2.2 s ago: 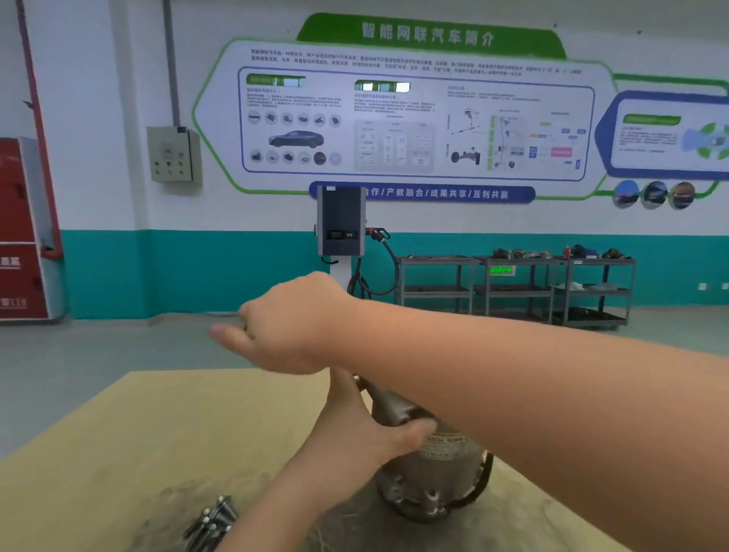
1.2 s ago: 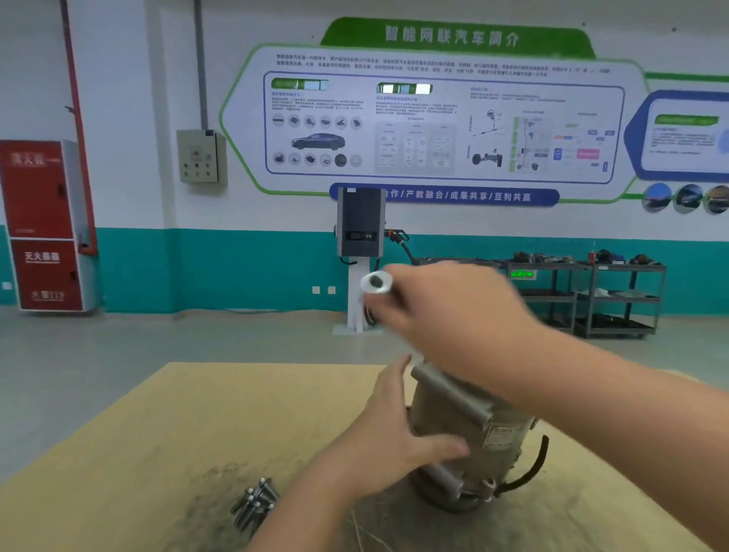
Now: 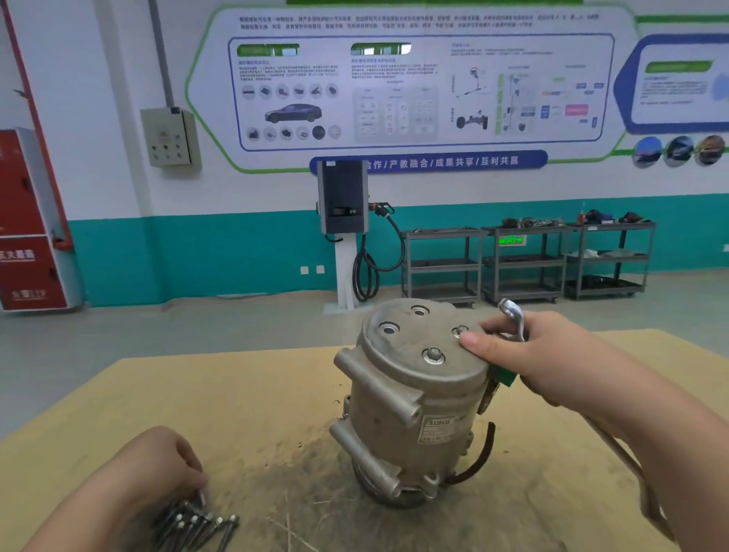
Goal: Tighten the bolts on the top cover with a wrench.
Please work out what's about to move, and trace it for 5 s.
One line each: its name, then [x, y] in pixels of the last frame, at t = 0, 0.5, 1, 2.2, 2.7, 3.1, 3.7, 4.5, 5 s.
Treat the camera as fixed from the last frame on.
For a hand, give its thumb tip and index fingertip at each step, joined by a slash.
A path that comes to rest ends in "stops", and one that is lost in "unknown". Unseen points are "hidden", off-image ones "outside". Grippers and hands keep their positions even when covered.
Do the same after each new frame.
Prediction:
silver double-ended ring wrench: [581, 410] [537, 403] [536, 403] [585, 356] [544, 347] [524, 289] [529, 302] [517, 321] [345, 453]
grey metal compressor: [416, 401] [391, 404] [392, 404] [427, 402] [427, 403] [422, 401] [416, 405] [395, 410] [394, 411]
steel hex bolt: [202, 499] [348, 331] [356, 334] [463, 342] [463, 342] [463, 342] [463, 342] [426, 351] [428, 351]
left hand: [202, 486]/[198, 490] [346, 331]/[352, 326] [357, 333]/[359, 336] [442, 417]/[427, 361] [476, 426]/[438, 364] [408, 335]/[438, 334] [437, 402]/[413, 327] [432, 448]/[297, 312] unknown
right hand: [456, 328]/[459, 344] [424, 330]/[426, 332] [420, 331]/[424, 329] [630, 264]/[625, 290] [563, 301]/[561, 281] [514, 221]/[489, 273] [531, 269]/[525, 266] [523, 298]/[529, 290] [308, 401]/[334, 420]

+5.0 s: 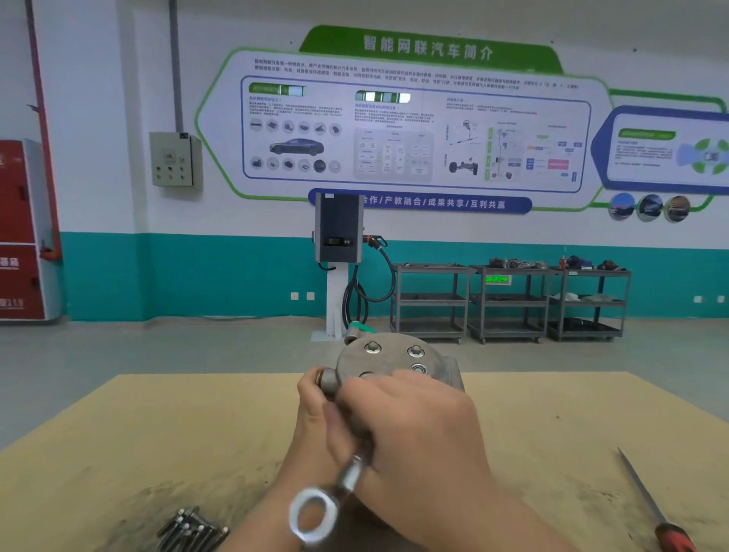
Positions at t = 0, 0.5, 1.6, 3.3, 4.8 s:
silver double-ended ring wrench: [362, 453] [406, 326] [495, 357] [379, 338] [280, 516]
grey metal compressor: [396, 426] [394, 427] [386, 443] [376, 455] hidden
steel hex bolt: [428, 375] [428, 376] [422, 389] [399, 408] hidden
right hand: [334, 409]/[353, 427] [369, 295]/[387, 307] [462, 352]/[408, 364] [348, 326]/[351, 333] outside

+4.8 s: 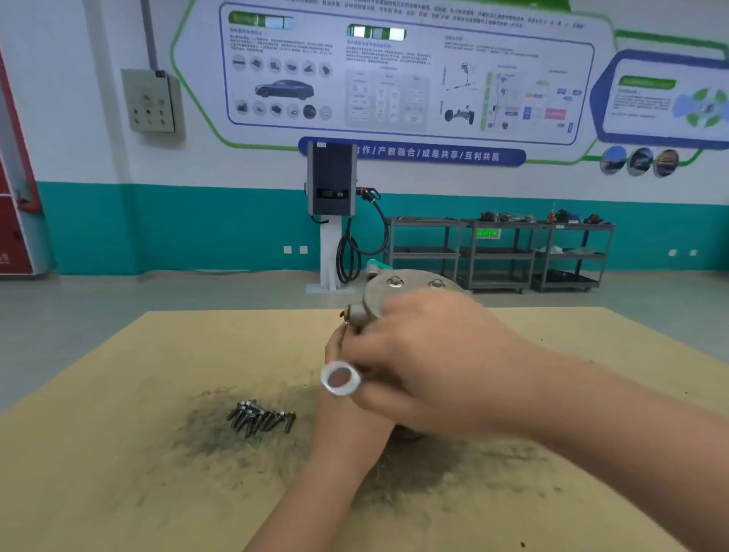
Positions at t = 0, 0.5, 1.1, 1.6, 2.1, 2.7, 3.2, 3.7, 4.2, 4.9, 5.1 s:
silver double-ended ring wrench: [370, 355] [487, 269] [348, 277] [464, 383] [464, 264] [399, 266] [363, 349] [492, 261] [379, 275] [418, 255] [416, 256]
grey metal compressor: hidden [410, 354] [402, 360] [394, 354] [410, 351] [405, 353] [415, 354] [404, 352] [424, 355] [441, 350] [437, 347]
steel hex bolt: hidden [444, 305] hidden hidden [443, 304] [437, 300] [432, 295] [426, 289] [466, 297] [483, 297] [483, 297]
right hand: [336, 375]/[370, 386] [489, 255]/[461, 242] [313, 271]/[328, 284] [405, 351]/[367, 326] [449, 247]/[438, 217] [369, 263]/[360, 235] [345, 341]/[311, 319] [479, 244]/[465, 200] [353, 268]/[341, 262] [389, 246]/[392, 264] [386, 242]/[389, 261]

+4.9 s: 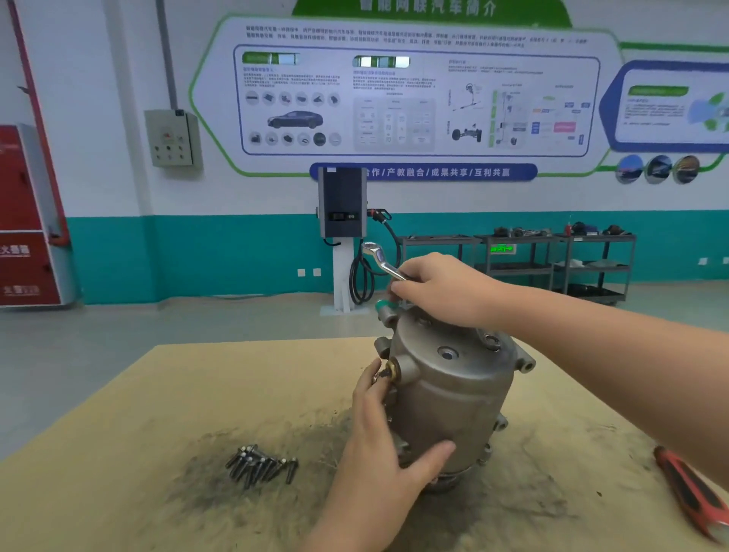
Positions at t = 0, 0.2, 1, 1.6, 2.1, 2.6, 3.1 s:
silver double-ended ring wrench: [421, 288] [419, 290] [438, 292] [460, 308] [514, 338] [520, 335] [491, 295]
grey metal compressor: [448, 396] [444, 392] [456, 392] [439, 395] [425, 393] [435, 391] [444, 390]
steel hex bolt: [490, 340] [475, 336] stops
steel hex bolt: hidden hidden hidden hidden [353, 345] [392, 348] [426, 350]
left hand: [457, 452]/[397, 365] [446, 441]/[397, 370] [247, 437]/[254, 432] [254, 438]/[250, 446] [352, 333]/[348, 323] [449, 353]/[442, 341] [440, 411]/[378, 321]
right hand: [389, 280]/[394, 298] [386, 277]/[390, 296] [404, 278]/[403, 297] [422, 308]/[431, 322] [439, 316]/[471, 347] [440, 311]/[474, 345] [496, 261]/[507, 242]

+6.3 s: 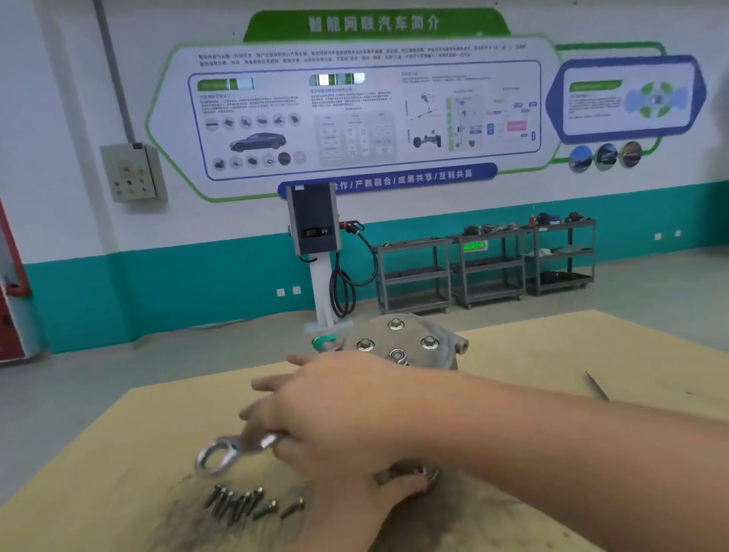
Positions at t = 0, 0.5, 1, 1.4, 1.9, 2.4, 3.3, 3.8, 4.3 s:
silver double-ended ring wrench: hidden [515, 369] [372, 318] [456, 445] [404, 310] [296, 400] [312, 346] [488, 408] [384, 316]
steel hex bolt: hidden [413, 356] [401, 352] [403, 355] [404, 360] hidden hidden [401, 365] [403, 360]

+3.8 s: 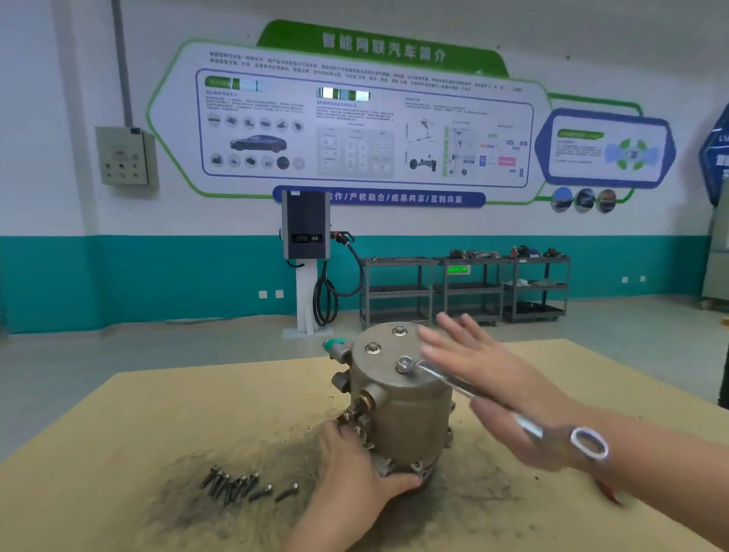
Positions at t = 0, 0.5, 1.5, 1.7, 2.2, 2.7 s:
silver double-ended ring wrench: [484, 401] [387, 322] [350, 328] [397, 321] [503, 402] [362, 327]
steel hex bolt: [404, 365] [396, 365] [402, 361] [397, 362] [420, 368] [405, 367]
left hand: [423, 476]/[357, 411] [421, 469]/[356, 395] [421, 474]/[365, 408] [415, 472]/[356, 402] [426, 476]/[371, 412] [422, 474]/[359, 405]
right hand: [469, 385]/[411, 346] [365, 300]/[361, 294] [318, 327]/[323, 320] [367, 299]/[370, 302] [469, 384]/[438, 320] [329, 317]/[324, 304]

